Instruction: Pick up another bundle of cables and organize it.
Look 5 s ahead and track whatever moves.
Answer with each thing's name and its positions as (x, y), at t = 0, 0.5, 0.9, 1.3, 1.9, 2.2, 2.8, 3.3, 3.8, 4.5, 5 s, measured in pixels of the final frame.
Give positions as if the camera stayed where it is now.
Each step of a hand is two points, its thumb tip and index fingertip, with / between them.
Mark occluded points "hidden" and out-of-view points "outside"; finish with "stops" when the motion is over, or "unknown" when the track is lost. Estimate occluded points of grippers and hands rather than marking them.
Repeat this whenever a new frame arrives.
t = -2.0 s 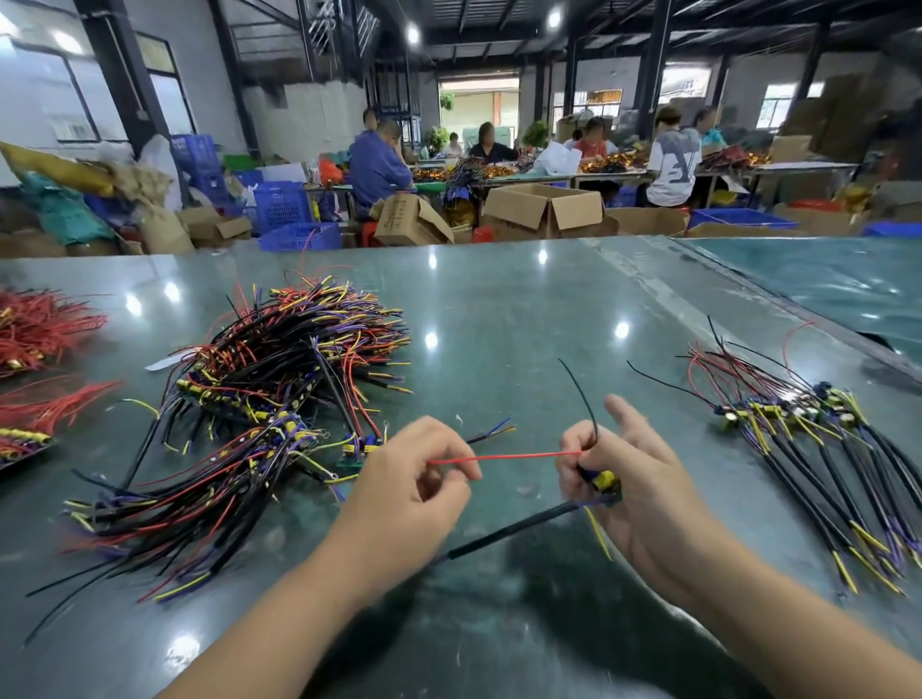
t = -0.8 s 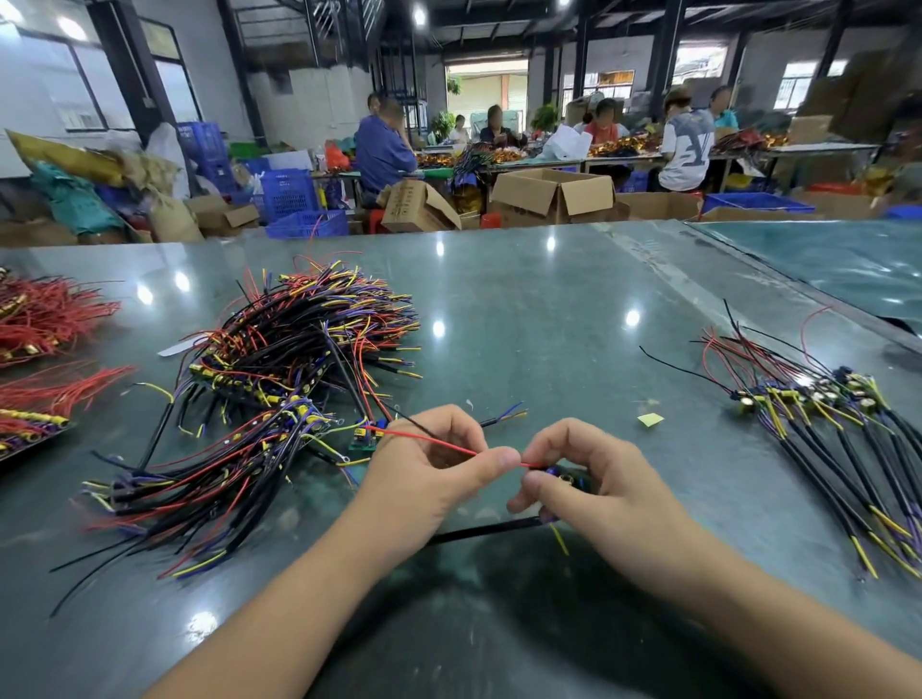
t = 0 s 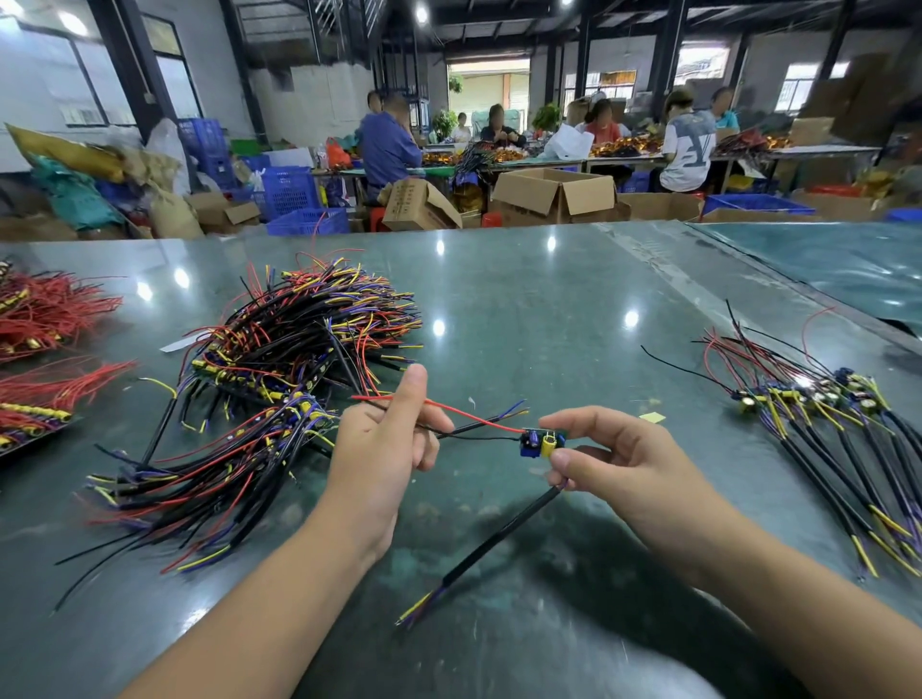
small circuit board with wires and black cable: (539, 444) (561, 441) (550, 454) (572, 457) (567, 463) (573, 462) (554, 464) (558, 483) (580, 462) (555, 463) (512, 438)
left hand: (419, 363)/(453, 436) (427, 377)/(472, 409) (412, 371)/(465, 405) (417, 371)/(471, 407) (425, 375)/(446, 452) (436, 381)/(460, 412) (531, 439)/(520, 406) (524, 471)/(535, 480) (440, 394)/(464, 409) (539, 444)/(540, 445) (483, 409)/(500, 426)
right hand: (549, 456)/(537, 431) (581, 439)/(553, 412) (575, 456)/(541, 456) (540, 466)/(540, 464) (531, 466)/(548, 486) (539, 468)/(556, 484) (521, 463)/(523, 476) (524, 488)/(533, 499) (546, 462)/(555, 490) (526, 473)/(524, 447) (538, 463)/(546, 470)

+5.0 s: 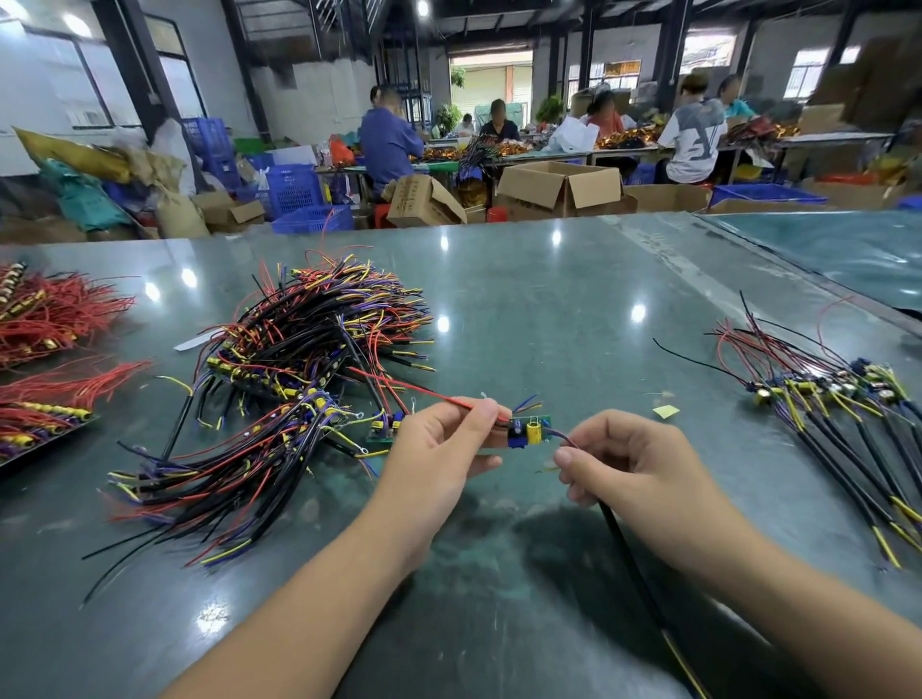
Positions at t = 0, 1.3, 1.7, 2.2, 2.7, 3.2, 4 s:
small circuit board with wires and black cable: (527, 431) (515, 432) (520, 454) (502, 444) (510, 444) (521, 458) (447, 430)
left hand: (498, 402)/(515, 420) (502, 424)/(527, 417) (505, 444)/(558, 433) (488, 432)/(536, 428) (527, 462)/(559, 444) (533, 453)/(542, 451) (452, 417)/(460, 414)
right hand: (553, 456)/(561, 462) (568, 430)/(566, 452) (569, 434)/(563, 462) (558, 465)/(556, 458) (557, 452)/(560, 460) (548, 468)/(555, 486) (626, 440)/(621, 466)

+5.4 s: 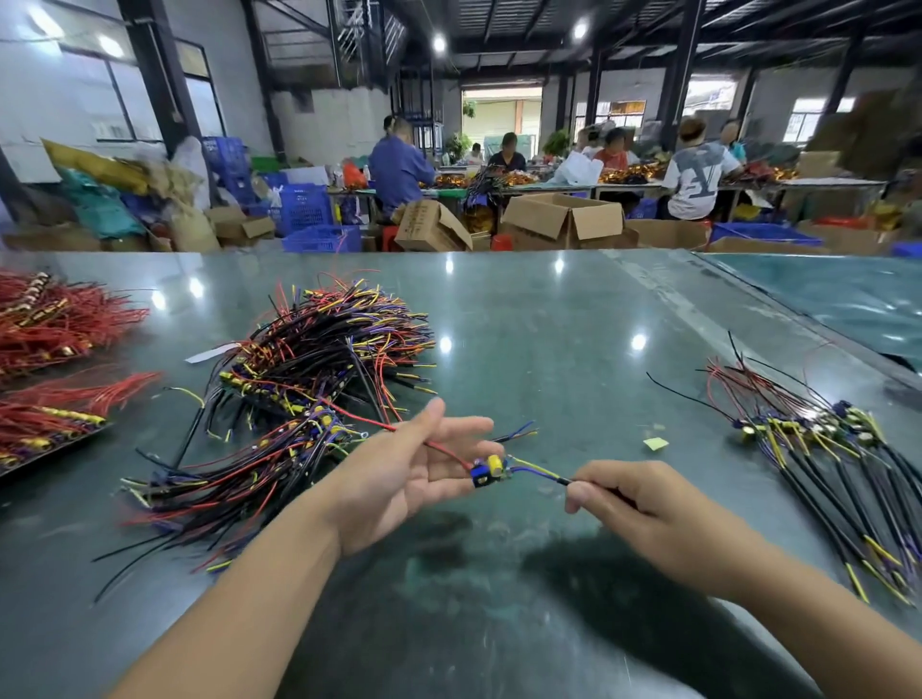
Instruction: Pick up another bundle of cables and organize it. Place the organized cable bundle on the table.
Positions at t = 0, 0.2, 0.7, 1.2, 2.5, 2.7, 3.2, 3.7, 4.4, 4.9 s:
small circuit board with wires and black cable: (490, 470) (520, 460) (543, 454) (546, 410) (722, 430) stops
small circuit board with wires and black cable: (402, 445) (402, 445) (402, 445) (402, 445) (402, 445) (406, 450) (436, 438) (534, 456) (520, 437) (558, 460)
small circuit board with wires and black cable: hidden hidden hidden hidden hidden hidden hidden (528, 446) (500, 436) (530, 459)
left hand: (443, 402)/(496, 431) (445, 412)/(472, 438) (393, 380)/(431, 412) (386, 365)/(420, 373) (384, 423)/(417, 409) (412, 446)/(423, 425) (476, 432)/(485, 422) (472, 421)/(474, 444) (496, 442)/(495, 420) (537, 478)/(529, 446)
right hand: (573, 489)/(569, 513) (601, 475)/(598, 504) (618, 481)/(638, 506) (610, 442)/(606, 462) (584, 473)/(579, 447) (539, 512)/(526, 487) (537, 497)/(524, 478) (582, 436)/(561, 446) (548, 490)/(537, 474) (555, 480)/(544, 477)

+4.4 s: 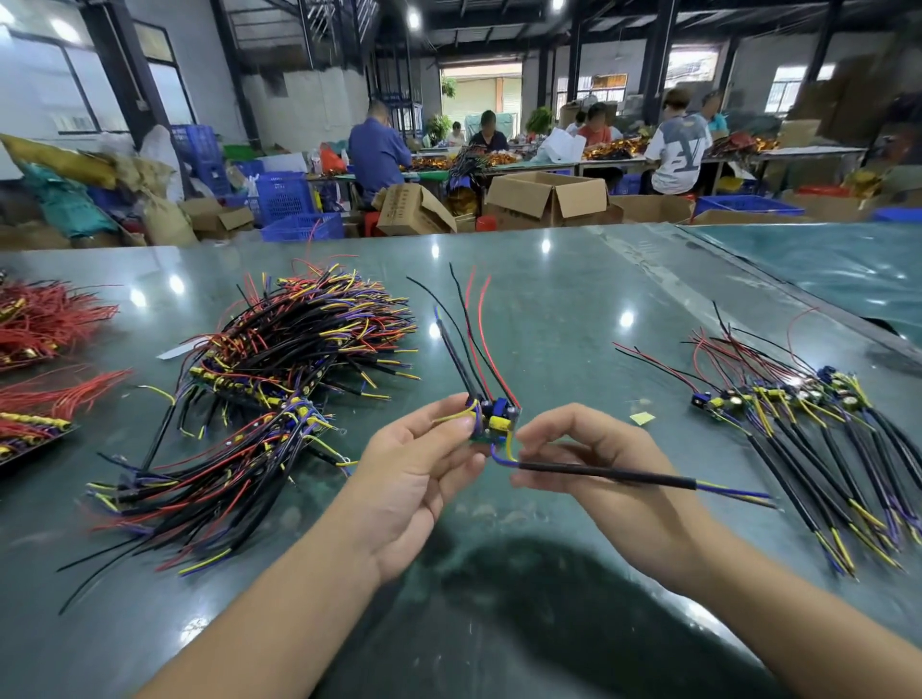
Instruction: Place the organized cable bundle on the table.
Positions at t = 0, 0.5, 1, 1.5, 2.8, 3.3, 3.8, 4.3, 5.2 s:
small circuit board with wires and black cable: (500, 419) (538, 441) (544, 458) (572, 429) (445, 410) (511, 427) (527, 450) (519, 500) (514, 523)
small circuit board with wires and black cable: (481, 419) (512, 441) (518, 458) (450, 412) (426, 437) stops
left hand: (477, 426)/(477, 403) (519, 461)/(512, 428) (518, 468)/(532, 446) (449, 413)/(454, 405) (415, 382)/(432, 385) (475, 412)/(489, 391) (497, 429)/(508, 408) (497, 449)/(509, 409) (429, 398)/(454, 399)
right hand: (533, 471)/(520, 456) (537, 462)/(527, 459) (544, 473)/(521, 467) (569, 430)/(561, 432) (552, 444)/(524, 443) (565, 407)/(521, 437) (549, 440)/(517, 441) (521, 514)/(510, 504) (515, 538)/(513, 533)

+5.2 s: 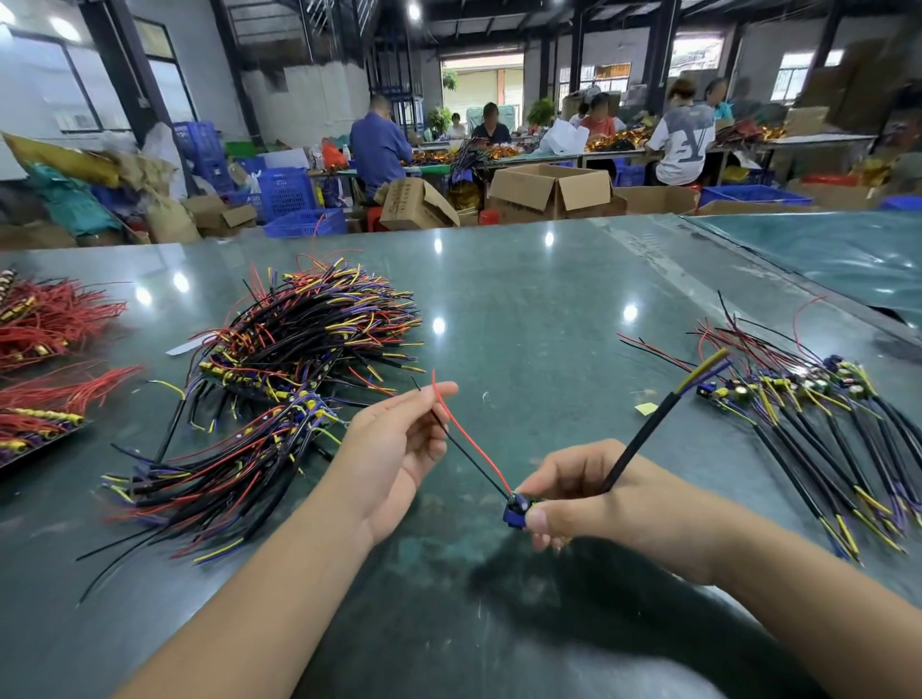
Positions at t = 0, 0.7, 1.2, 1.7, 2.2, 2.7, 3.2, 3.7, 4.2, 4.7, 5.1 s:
small circuit board with wires and black cable: (520, 510) (529, 505) (528, 510) (529, 510) (525, 525) (521, 521) (514, 530) (524, 473) (530, 462) (507, 449) (500, 425)
left hand: (435, 390)/(460, 390) (454, 396)/(475, 419) (449, 398)/(468, 408) (452, 398)/(478, 410) (429, 385)/(430, 417) (441, 389)/(465, 406) (406, 370)/(429, 413) (389, 361)/(422, 386) (518, 451)/(537, 438) (518, 443)/(506, 439) (501, 425)/(509, 412)
right hand: (521, 525)/(519, 520) (527, 517)/(528, 511) (528, 524)/(528, 521) (526, 526)/(528, 521) (524, 533)/(523, 532) (522, 529)/(520, 529) (520, 544)/(507, 535) (529, 497)/(520, 485) (538, 459)/(518, 430) (550, 425)/(531, 444) (553, 435)/(547, 438)

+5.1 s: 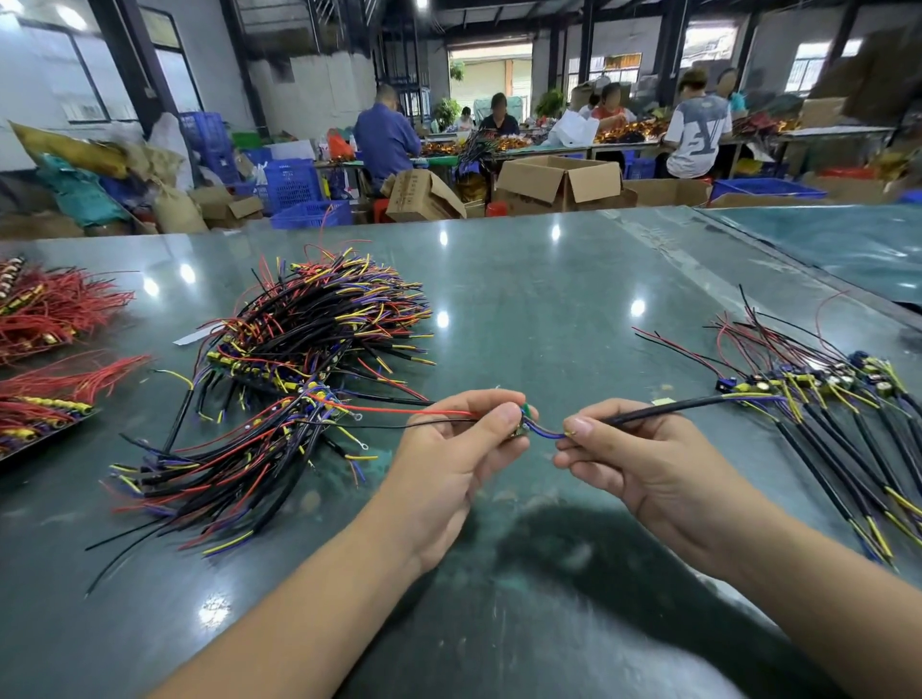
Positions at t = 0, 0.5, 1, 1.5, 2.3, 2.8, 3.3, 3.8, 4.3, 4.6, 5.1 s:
small circuit board with wires and black cable: (519, 419) (526, 433) (523, 435) (508, 431) (507, 429) (468, 410) (478, 414) (535, 398) (500, 383) (500, 402) (529, 443)
left hand: (519, 419)/(528, 406) (524, 424)/(536, 422) (560, 451)/(557, 418) (528, 431)/(533, 415) (524, 421)/(530, 415) (480, 405)/(485, 397) (491, 404)/(497, 398) (428, 354)/(485, 440) (381, 345)/(410, 425) (398, 348)/(416, 426) (436, 352)/(449, 433)
right hand: (574, 430)/(568, 433) (569, 446)/(585, 450) (563, 441)/(583, 449) (560, 452)/(562, 446) (570, 426)/(569, 418) (623, 372)/(592, 380) (661, 352)/(613, 378) (660, 349)/(605, 373) (711, 357)/(676, 362) (696, 357)/(691, 360) (536, 465)/(500, 402)

